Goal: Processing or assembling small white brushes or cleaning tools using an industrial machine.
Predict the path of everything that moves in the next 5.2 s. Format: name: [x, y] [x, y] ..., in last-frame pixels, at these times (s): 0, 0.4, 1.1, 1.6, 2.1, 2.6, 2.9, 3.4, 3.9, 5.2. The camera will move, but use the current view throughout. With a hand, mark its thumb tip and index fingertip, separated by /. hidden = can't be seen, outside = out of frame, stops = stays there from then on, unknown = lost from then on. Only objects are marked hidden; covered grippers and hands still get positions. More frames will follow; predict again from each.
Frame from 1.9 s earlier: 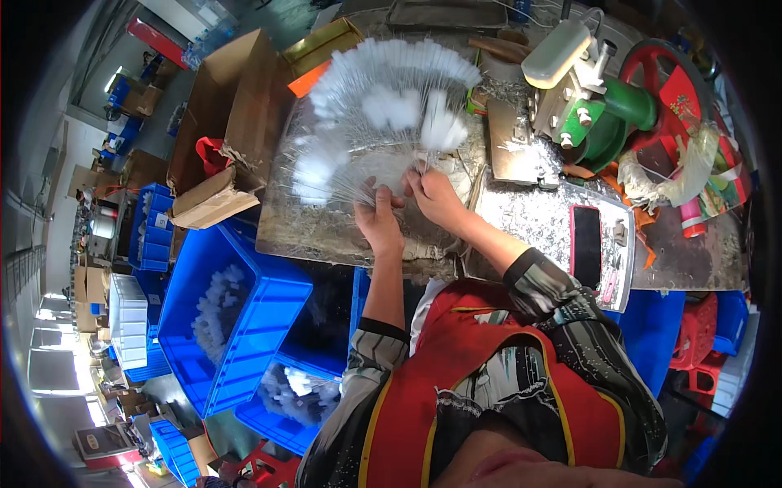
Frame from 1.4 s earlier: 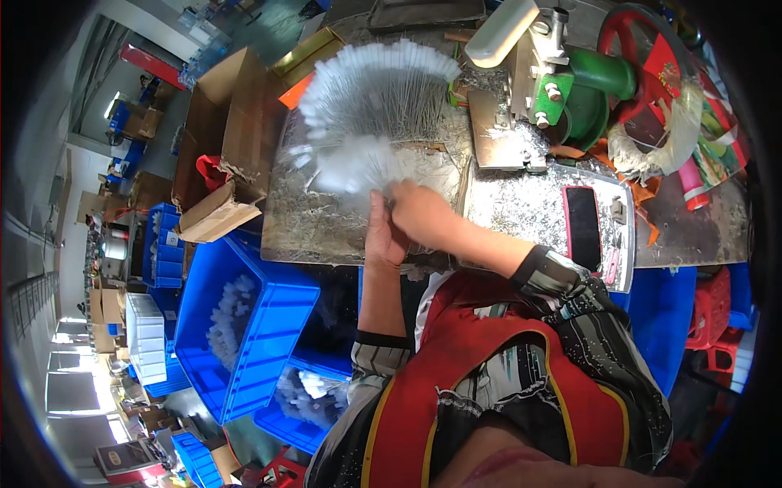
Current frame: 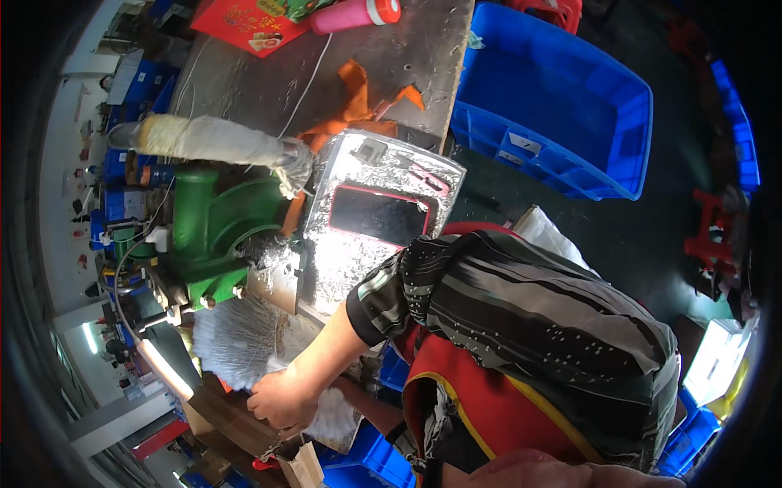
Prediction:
bunch of small white wire-stemmed brushes: [325, 412] [296, 382] [302, 423] [301, 417] [308, 417] [348, 394] [341, 393] [333, 384] [306, 384] [304, 303]
red cloth-wrapped machine handwheel: [208, 143] [208, 143] [208, 143] [208, 143] [208, 143] [208, 143] [208, 143] [208, 143] [208, 143] [214, 126]
left hand: [353, 197]/[346, 190] [357, 163]/[356, 162] [313, 398]/[314, 390] [311, 403]/[310, 391] [309, 408]/[310, 398] [376, 399]/[386, 404] [346, 412]/[362, 401] [324, 392]/[317, 384] [298, 402]/[289, 397] [268, 316]/[264, 302]
right hand: [289, 437]/[282, 416] [320, 453]/[312, 435] [301, 373]/[293, 379] [321, 355]/[321, 358] [323, 370]/[318, 375] [362, 394]/[346, 391] [356, 386]/[343, 373] [347, 392]/[332, 385] [257, 359]/[241, 346] [278, 142]/[285, 147]

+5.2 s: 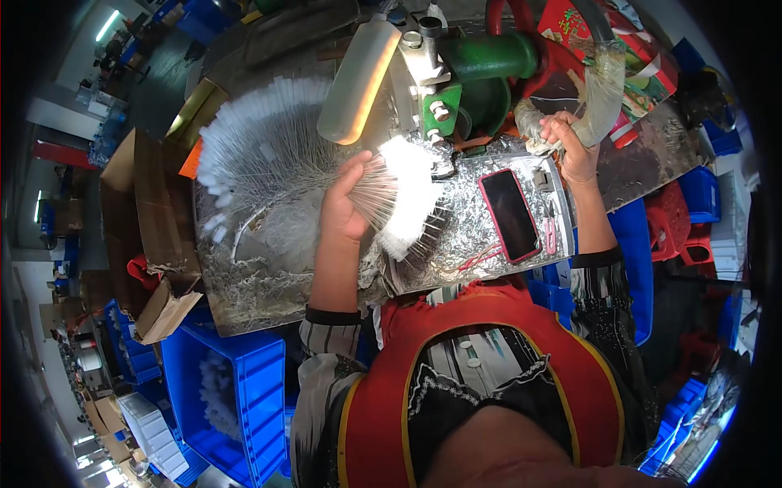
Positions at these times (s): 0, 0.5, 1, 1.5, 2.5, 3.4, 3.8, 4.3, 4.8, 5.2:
bunch of small white wire-stemmed brushes: [397, 195] [396, 189] [395, 187] [392, 185] [397, 178] [391, 179] stops
left hand: [356, 167]/[365, 154] [360, 156]/[366, 146] [360, 154]/[365, 144] [358, 155]/[362, 144] [355, 149]/[353, 140] [348, 150]/[347, 141] [347, 149]/[345, 142] [367, 163]/[365, 147] [356, 158]/[353, 147] [349, 156]/[346, 148]
right hand: [553, 121]/[551, 127] [571, 110]/[574, 126] stops

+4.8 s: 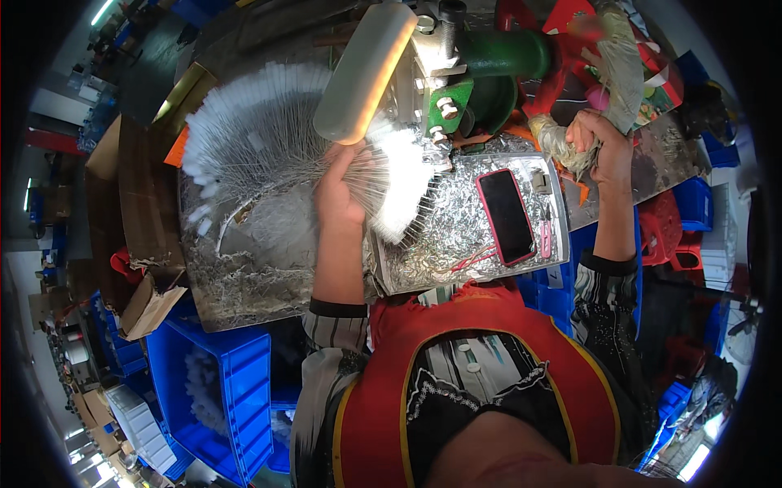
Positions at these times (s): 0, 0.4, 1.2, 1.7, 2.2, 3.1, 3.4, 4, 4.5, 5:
right hand: [585, 113]/[588, 132] [585, 113]/[589, 134] [576, 122]/[581, 145] [588, 111]/[592, 133] [572, 124]/[574, 145] [584, 115]/[585, 131] [589, 109]/[595, 129] [572, 123]/[574, 145] [586, 110]/[587, 129] [591, 107]/[597, 131]

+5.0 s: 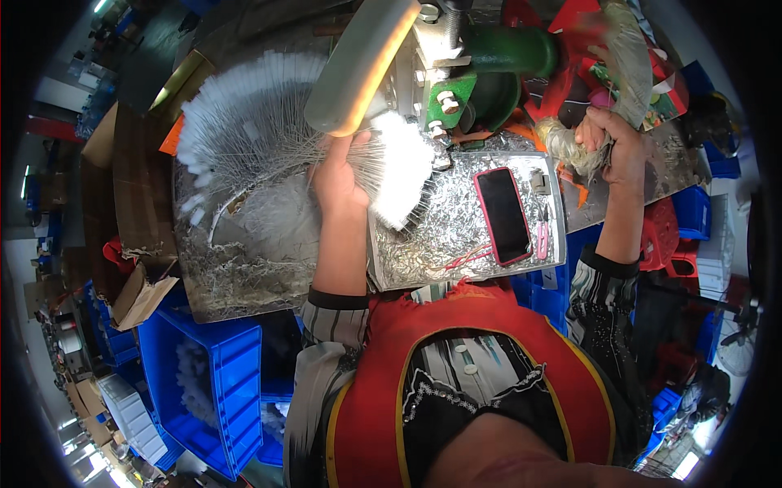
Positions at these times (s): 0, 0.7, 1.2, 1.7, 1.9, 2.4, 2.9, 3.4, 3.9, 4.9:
left hand: [346, 129]/[341, 123] [336, 138]/[337, 127] [333, 133]/[334, 124] [351, 150]/[354, 142] [347, 146]/[352, 138] [344, 139]/[345, 135] [344, 138]/[345, 132] [345, 139]/[342, 129] [354, 141]/[347, 132] [348, 146]/[348, 138]
right hand: [595, 109]/[600, 133] [585, 115]/[588, 137] [589, 115]/[592, 135] [585, 113]/[585, 130] [585, 115]/[587, 131] [586, 116]/[587, 133] [573, 124]/[574, 140] [587, 115]/[588, 133] stops

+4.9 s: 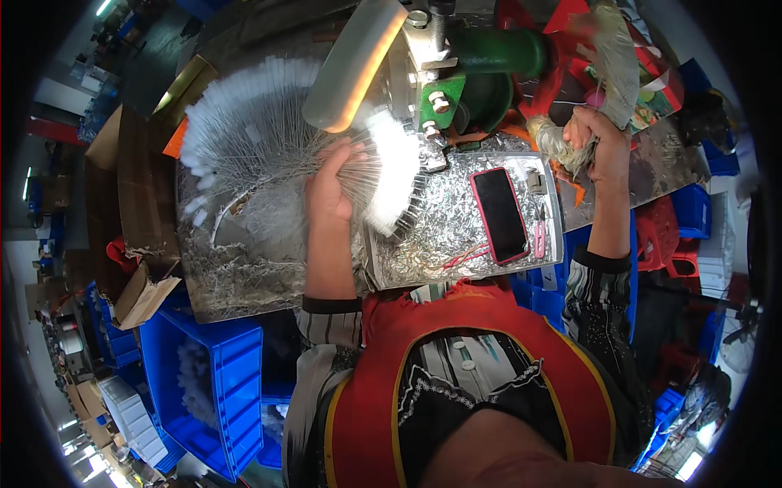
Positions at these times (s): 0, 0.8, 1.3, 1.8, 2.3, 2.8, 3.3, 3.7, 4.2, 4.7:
left hand: [348, 148]/[348, 140] [346, 140]/[345, 133] [350, 153]/[348, 137] [352, 147]/[349, 132] [347, 147]/[344, 132] [351, 144]/[348, 128] [349, 149]/[343, 131] [348, 147]/[339, 129] [350, 143]/[342, 125] [340, 146]/[332, 130]
right hand: [583, 108]/[588, 133] [581, 110]/[586, 131] [584, 104]/[591, 134] [582, 109]/[587, 130] [580, 110]/[584, 133] [567, 124]/[570, 144] [580, 114]/[581, 130] stops

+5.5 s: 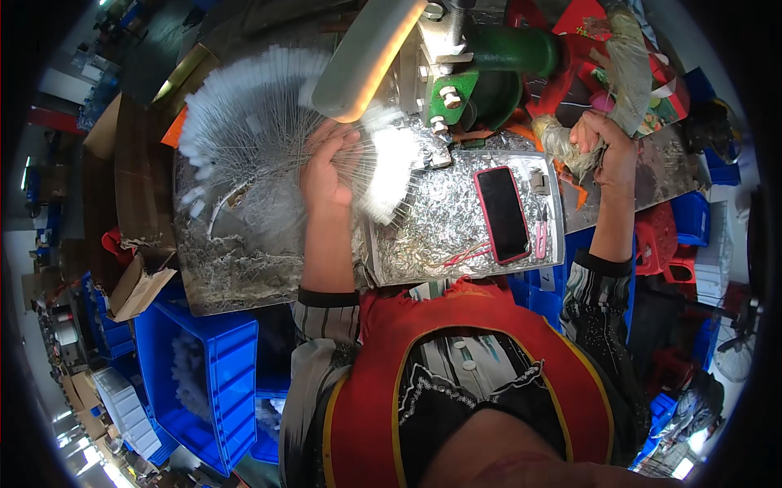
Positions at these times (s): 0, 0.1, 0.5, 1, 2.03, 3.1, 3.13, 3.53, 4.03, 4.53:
left hand: [340, 138]/[332, 123] [340, 139]/[332, 123] [352, 138]/[353, 128] [348, 140]/[350, 126] [349, 130]/[346, 121] [352, 134]/[349, 124] [354, 137]/[353, 127] [354, 145]/[356, 136] [347, 143]/[349, 135] [347, 137]/[349, 134]
right hand: [590, 114]/[591, 132] [590, 113]/[591, 132] [577, 123]/[580, 149] [584, 117]/[586, 136] [586, 118]/[588, 138] [568, 124]/[566, 142] [568, 124]/[566, 143] [566, 126]/[562, 143] [589, 114]/[593, 136] [591, 114]/[593, 133]

